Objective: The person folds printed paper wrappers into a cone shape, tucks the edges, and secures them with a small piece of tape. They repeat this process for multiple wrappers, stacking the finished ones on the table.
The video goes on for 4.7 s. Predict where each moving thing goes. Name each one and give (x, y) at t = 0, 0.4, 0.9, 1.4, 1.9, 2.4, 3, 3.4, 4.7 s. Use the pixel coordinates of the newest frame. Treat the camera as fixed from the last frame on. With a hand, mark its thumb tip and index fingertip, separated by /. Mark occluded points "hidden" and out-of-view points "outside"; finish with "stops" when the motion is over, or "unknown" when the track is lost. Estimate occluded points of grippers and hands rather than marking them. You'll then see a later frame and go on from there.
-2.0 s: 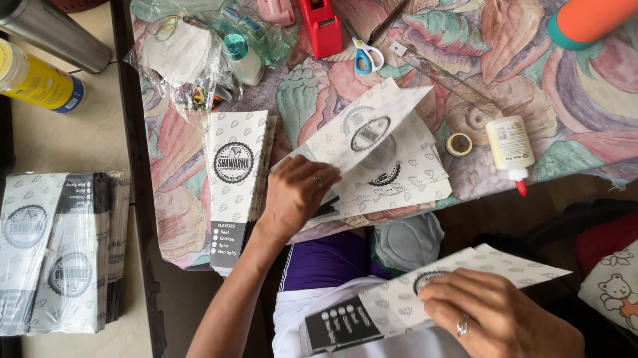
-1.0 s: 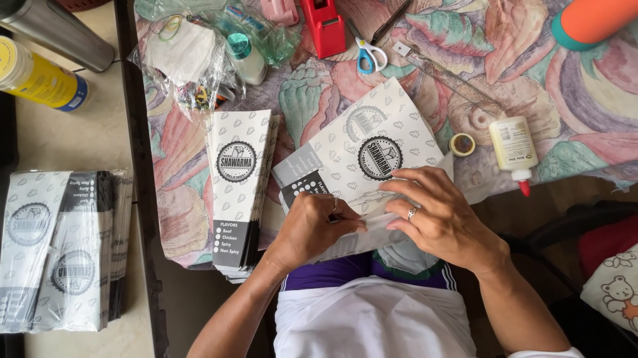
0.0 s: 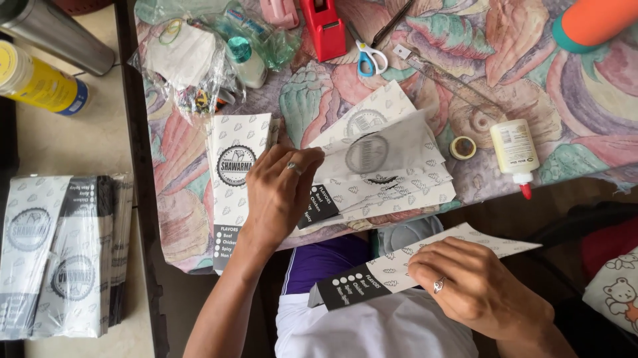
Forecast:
printed shawarma paper wrapper: (357, 159) (362, 152) (365, 171) (365, 171) hidden hidden hidden hidden hidden
printed shawarma paper wrapper: hidden hidden hidden hidden (363, 175) (372, 165) hidden hidden hidden
bunch of printed shawarma wrappers: (417, 266) (412, 263) (394, 237) (379, 231) (408, 267) (463, 216) (365, 180) (367, 181) (362, 183)
left hand: (320, 157)/(319, 157) (335, 170)/(338, 169) (380, 254)/(366, 241) (362, 234)/(358, 229) (311, 155)/(314, 158) (339, 208)/(347, 196) (320, 208)/(304, 171) (327, 217)/(329, 167) (330, 196)/(311, 145)
right hand: (421, 262)/(423, 277) (417, 256)/(422, 273) (398, 225)/(389, 226) (383, 231)/(386, 222) (391, 302)/(398, 297) (517, 240)/(474, 219) (390, 205)/(360, 160) (412, 198)/(369, 146) (368, 194)/(393, 128)

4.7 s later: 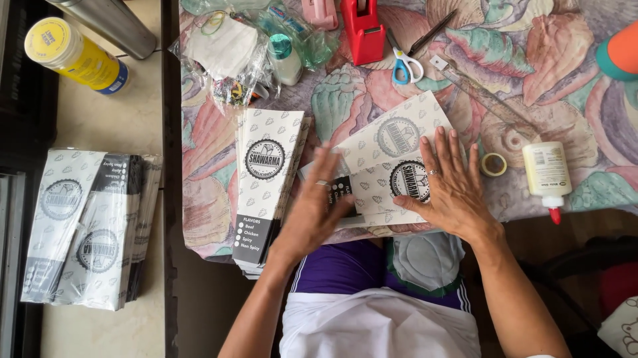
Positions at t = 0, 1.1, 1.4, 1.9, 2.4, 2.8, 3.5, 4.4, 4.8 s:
bunch of printed shawarma wrappers: (262, 180) (365, 160) (405, 216) (423, 284) (433, 305) (409, 246) (400, 253) (421, 326) (436, 346)
printed shawarma paper wrapper: hidden hidden hidden hidden hidden hidden hidden (378, 282) (395, 257)
left hand: (355, 199)/(342, 147) (335, 198)/(325, 191) (390, 228)/(379, 223) (371, 148)/(366, 155) (403, 217)/(396, 191) (397, 245)/(391, 242) (394, 237)/(393, 231) (370, 275)/(348, 259) (361, 246)/(375, 241)
right hand: (393, 201)/(424, 138) (421, 217)/(425, 203) (402, 219)/(414, 213) (433, 336)/(430, 322) (441, 302)/(455, 305) (420, 241)/(433, 245) (415, 244)/(426, 246) (444, 349)/(429, 347) outside

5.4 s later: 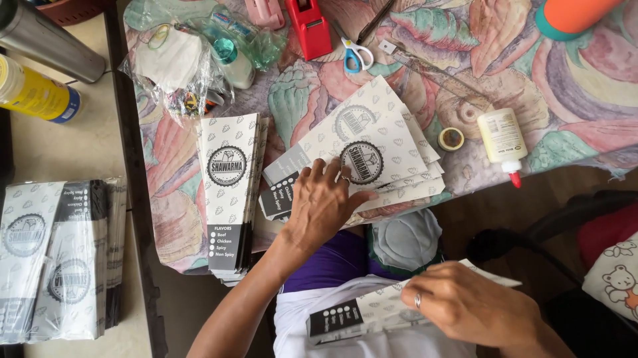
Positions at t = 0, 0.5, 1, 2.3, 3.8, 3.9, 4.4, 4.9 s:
bunch of printed shawarma wrappers: (401, 303) (378, 241) (371, 248) (382, 254) (393, 303) (389, 315) (380, 253) (363, 236)
left hand: (374, 195)/(348, 168) (364, 249)/(359, 249) (362, 244)/(362, 240) (353, 197)/(338, 177) (315, 139)/(311, 139) (322, 147)/(317, 148) (362, 226)/(345, 225) (352, 237)/(346, 231)
right hand: (414, 295)/(419, 304) (387, 239)/(408, 242) (386, 243)/(370, 234) (393, 239)/(394, 256) (412, 344)/(397, 330) (412, 345)/(396, 323) (395, 238)/(397, 254) (376, 238)/(367, 230)

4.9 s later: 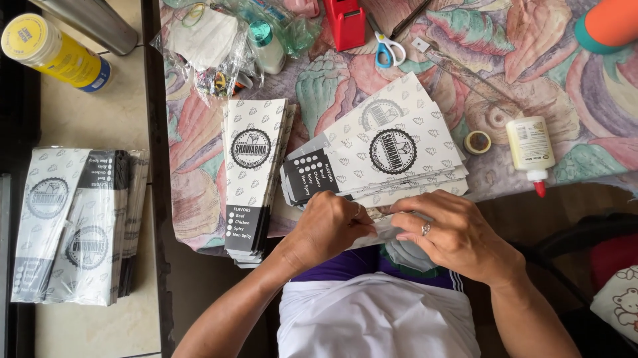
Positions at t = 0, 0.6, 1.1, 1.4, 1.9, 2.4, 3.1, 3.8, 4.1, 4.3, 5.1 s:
bunch of printed shawarma wrappers: (384, 231) (398, 271) (399, 283) (386, 236) (378, 237) (397, 242) (465, 229) (388, 152) (366, 164) (374, 161) (375, 168)
printed shawarma paper wrapper: hidden hidden hidden hidden hidden (390, 184) (368, 174) hidden hidden hidden hidden
left hand: (370, 231)/(365, 225) (344, 136)/(338, 136) (367, 181)/(352, 174) (385, 253)/(365, 231) (372, 231)/(368, 227) (357, 170)/(335, 188) (338, 149)/(339, 147) (367, 209)/(355, 200) (360, 211)/(333, 214) (346, 209)/(337, 145) (334, 203)/(338, 147)
right hand: (398, 233)/(391, 224) outside/(403, 307) (430, 265)/(416, 284) (409, 224)/(412, 241) (392, 232)/(388, 220) (390, 266)/(394, 263) (508, 246)/(486, 224) (407, 142)/(383, 149) (381, 202)/(372, 167) (412, 195)/(364, 127) (410, 192)/(374, 131)

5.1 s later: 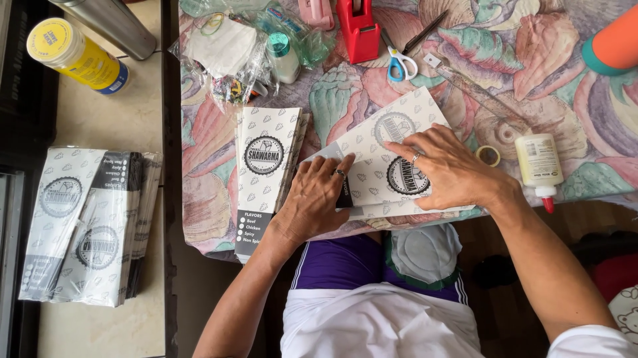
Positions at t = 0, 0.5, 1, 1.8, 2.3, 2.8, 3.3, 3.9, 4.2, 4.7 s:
bunch of printed shawarma wrappers: (261, 177) (261, 177) (261, 177) (250, 178) (445, 207) (416, 223) (439, 266) (438, 306) (415, 260) (404, 236)
printed shawarma paper wrapper: hidden hidden hidden hidden hidden hidden (414, 173) (398, 163) (395, 189) (395, 189)
left hand: (345, 212)/(352, 156) (368, 192)/(364, 155) (353, 196)/(346, 155) (225, 173)/(231, 183) (367, 215)/(361, 213) (393, 229)/(387, 226) (375, 142)/(365, 146) (374, 169)/(379, 177) (410, 241)/(401, 232) (392, 237)/(395, 236)
right hand: (421, 203)/(386, 142) (374, 196)/(367, 157) (403, 194)/(407, 144) (425, 187)/(426, 133) (462, 241)/(470, 211) (414, 218)/(430, 212) (455, 322)/(446, 307) (470, 311)/(464, 323) (429, 248)/(438, 260) (411, 239)/(416, 233)

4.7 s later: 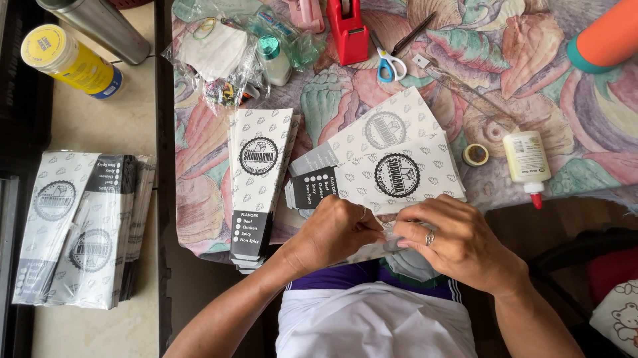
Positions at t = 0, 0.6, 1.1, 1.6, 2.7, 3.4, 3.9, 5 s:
bunch of printed shawarma wrappers: (389, 234) (383, 236) (399, 259) (411, 275) (396, 258) (397, 250) (382, 238) (391, 328)
printed shawarma paper wrapper: hidden hidden (388, 161) (378, 164) (372, 161) hidden hidden hidden
printed shawarma paper wrapper: hidden hidden hidden hidden (373, 204) (368, 167) (368, 167) hidden
left hand: (379, 236)/(381, 234) (384, 230)/(382, 227) (367, 131)/(369, 128) (391, 204)/(372, 196) (356, 191)/(357, 193) (374, 207)/(366, 202) (370, 232)/(370, 230) (329, 127)/(323, 132)

